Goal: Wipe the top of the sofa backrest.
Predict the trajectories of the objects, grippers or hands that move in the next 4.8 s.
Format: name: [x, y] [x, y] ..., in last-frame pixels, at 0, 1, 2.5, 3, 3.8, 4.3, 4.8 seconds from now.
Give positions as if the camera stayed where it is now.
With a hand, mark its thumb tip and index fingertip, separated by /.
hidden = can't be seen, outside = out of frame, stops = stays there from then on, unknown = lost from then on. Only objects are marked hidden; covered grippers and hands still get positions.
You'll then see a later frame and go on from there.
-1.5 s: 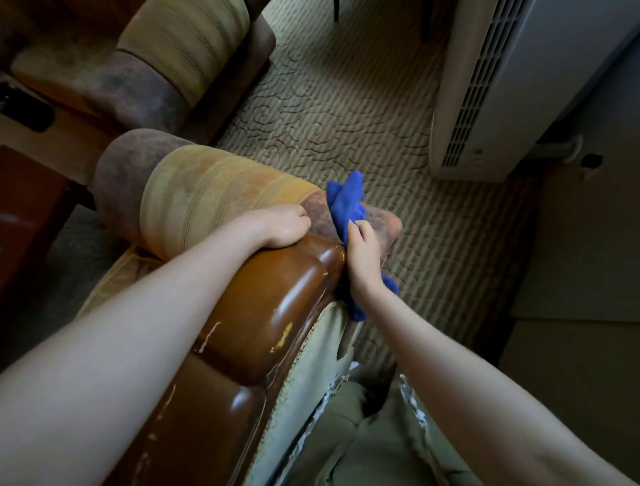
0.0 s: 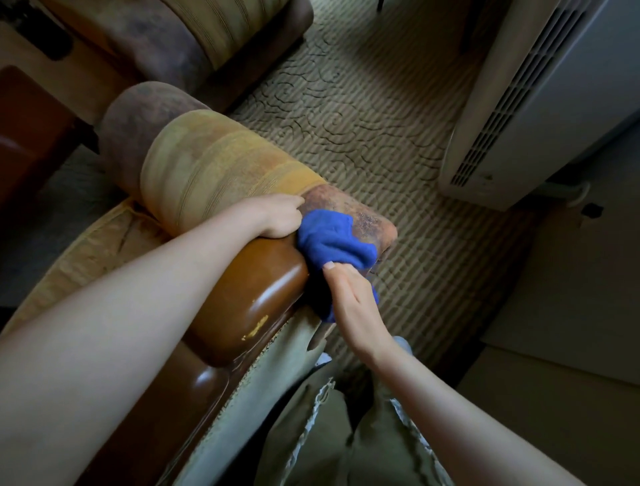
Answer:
blue cleaning cloth: [334, 246] [300, 215] [315, 230] [321, 237] [317, 227] [292, 224] [187, 257]
left hand: [295, 208]/[297, 194] [244, 175]/[250, 186] [225, 193]/[222, 184] [220, 196]/[221, 189] [224, 194]/[228, 193] [173, 181]/[197, 196] [94, 249]/[144, 268]
right hand: [327, 265]/[319, 292] [284, 218]/[278, 240] [279, 225]/[285, 241] [291, 239]/[296, 251] [294, 216]/[294, 238] [238, 211]/[244, 232] [170, 265]/[183, 276]

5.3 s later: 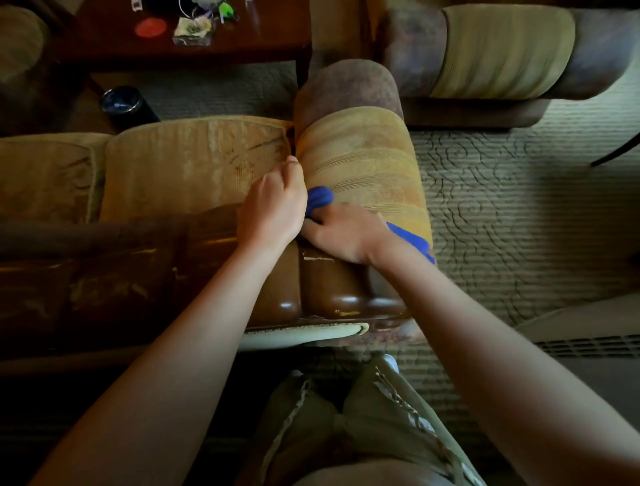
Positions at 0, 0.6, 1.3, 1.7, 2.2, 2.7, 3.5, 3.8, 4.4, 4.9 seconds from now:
blue cleaning cloth: [385, 226] [358, 223] [354, 231] [345, 243] [357, 254] [382, 263] [379, 252] [365, 226] [394, 295] [325, 354]
left hand: [288, 153]/[303, 177] [285, 149]/[305, 174] [279, 153]/[302, 171] [273, 152]/[300, 170] [275, 158]/[301, 170] [282, 161]/[303, 174] [304, 176]/[318, 197] [321, 177]/[326, 196] [361, 216]/[359, 196] [368, 281]/[400, 262]
right hand: [297, 220]/[312, 235] [318, 235]/[327, 237] [308, 255]/[320, 232] [303, 272]/[322, 236] [311, 269]/[314, 246] [305, 234]/[310, 222] [377, 225]/[363, 237] [331, 227]/[333, 252] [351, 305]/[345, 283] [293, 323]/[306, 308]

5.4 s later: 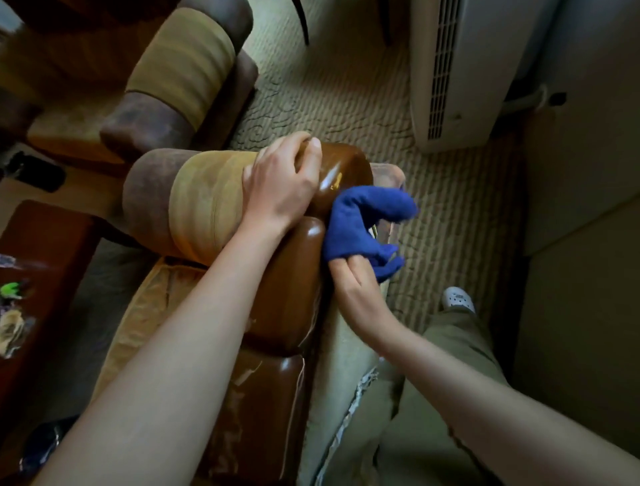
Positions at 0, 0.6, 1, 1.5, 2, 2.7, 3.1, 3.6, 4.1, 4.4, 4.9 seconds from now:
blue cleaning cloth: [362, 225] [356, 199] [357, 219] [377, 215] [388, 203] [371, 241] [349, 226] [293, 196] [309, 173] [316, 214] [280, 183]
left hand: [313, 140]/[311, 133] [312, 139]/[313, 146] [309, 136]/[315, 146] [316, 140]/[320, 153] [319, 140]/[322, 149] [307, 135]/[299, 115] [237, 139]/[252, 127] [175, 165]/[194, 155] [209, 269]/[226, 273] [210, 299]/[222, 298] [178, 321]/[188, 304]
right hand: [331, 251]/[323, 243] [335, 236]/[319, 218] [341, 243]/[324, 245] [356, 188]/[338, 189] [358, 195]/[350, 192] [334, 265]/[323, 267] [323, 272]/[315, 281] [274, 247]/[277, 233] [211, 239]/[233, 215] [201, 278]/[217, 253] [177, 301]/[202, 290]

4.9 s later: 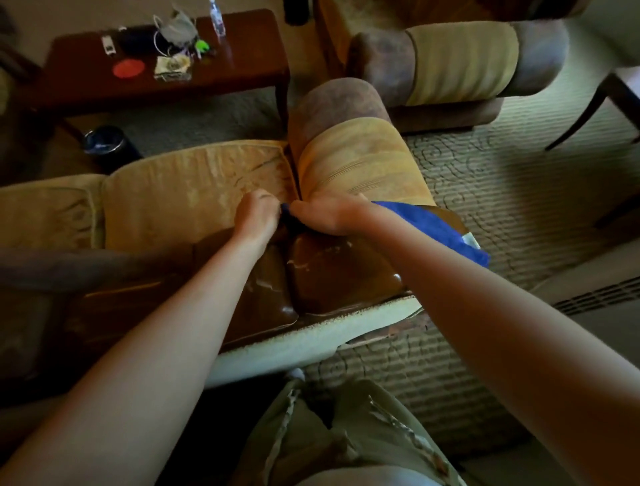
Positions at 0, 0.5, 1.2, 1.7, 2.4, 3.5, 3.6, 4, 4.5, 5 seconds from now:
blue cleaning cloth: [420, 225] [414, 228] [411, 244] [378, 253] [327, 252] [342, 252] [339, 250] [350, 253] [331, 293] [324, 301]
left hand: [269, 206]/[283, 204] [256, 204]/[271, 193] [261, 186]/[279, 185] [266, 188]/[282, 187] [287, 199]/[302, 204] [295, 202]/[306, 209] [295, 202]/[306, 210] [310, 206]/[332, 209] [317, 203]/[333, 207] [319, 201]/[333, 209]
right hand: [288, 201]/[301, 210] [264, 211]/[283, 233] [298, 229]/[292, 238] [272, 215]/[284, 233] [295, 285]/[309, 260] [289, 242]/[306, 223] [292, 248]/[312, 221] [362, 249]/[377, 224] [314, 304]/[353, 307] [294, 305]/[336, 313]

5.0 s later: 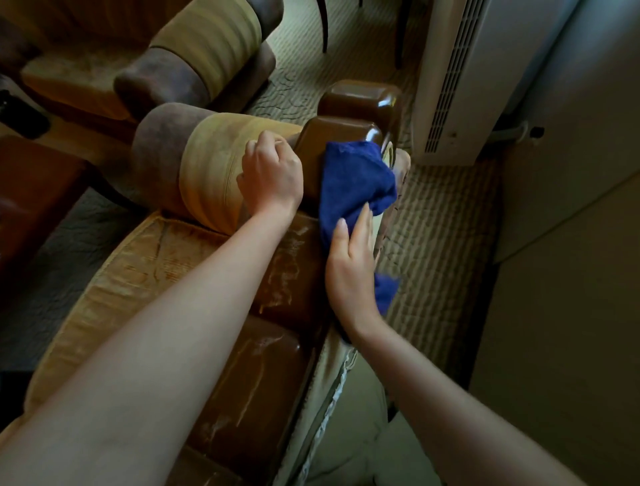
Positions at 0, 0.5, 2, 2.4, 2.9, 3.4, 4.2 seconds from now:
blue cleaning cloth: [355, 195] [369, 163] [322, 242] [312, 251] [302, 251] [294, 248] [316, 228]
left hand: [272, 144]/[284, 145] [275, 139]/[286, 142] [211, 315]/[242, 290] [209, 306]/[238, 278] [214, 304]/[237, 275] [221, 301]/[229, 256] [290, 223]/[289, 205]
right hand: [342, 217]/[369, 198] [356, 179]/[379, 165] [225, 281]/[250, 274] [213, 294]/[244, 290] [218, 295]/[255, 292] [215, 284]/[250, 291] [304, 276]/[319, 240]

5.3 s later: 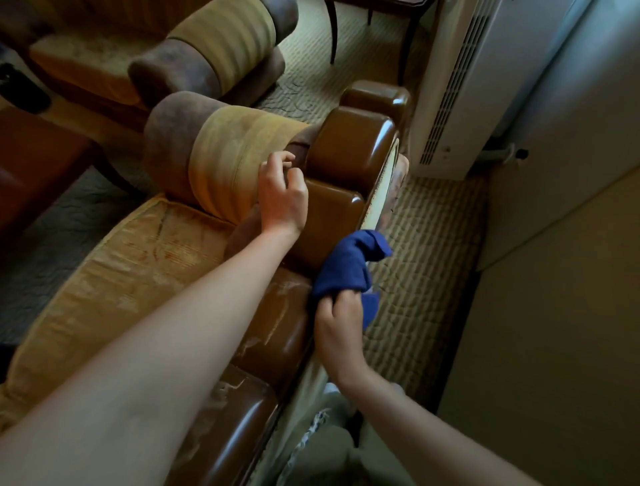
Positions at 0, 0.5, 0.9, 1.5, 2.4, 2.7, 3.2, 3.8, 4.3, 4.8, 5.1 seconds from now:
blue cleaning cloth: [350, 269] [324, 174] [348, 180] [338, 197] [300, 227] [297, 238] [304, 245] [304, 240] [306, 244] [305, 253] [312, 241]
left hand: [295, 170]/[296, 161] [281, 163]/[291, 160] [247, 172]/[269, 170] [187, 313]/[191, 317] [168, 333]/[153, 291] [160, 328]/[152, 290] [157, 328]/[148, 294] [160, 334]/[154, 296] [157, 334]/[152, 297] [159, 337]/[149, 296] [166, 335]/[158, 298]
right hand: [325, 291]/[321, 280] [302, 208]/[309, 215] [296, 188]/[286, 190] [247, 249]/[251, 256] [208, 311]/[223, 307] [185, 342]/[202, 339] [194, 344]/[215, 343] [200, 327]/[204, 323] [198, 339]/[200, 333] [189, 344]/[192, 347] [222, 293]/[230, 292]

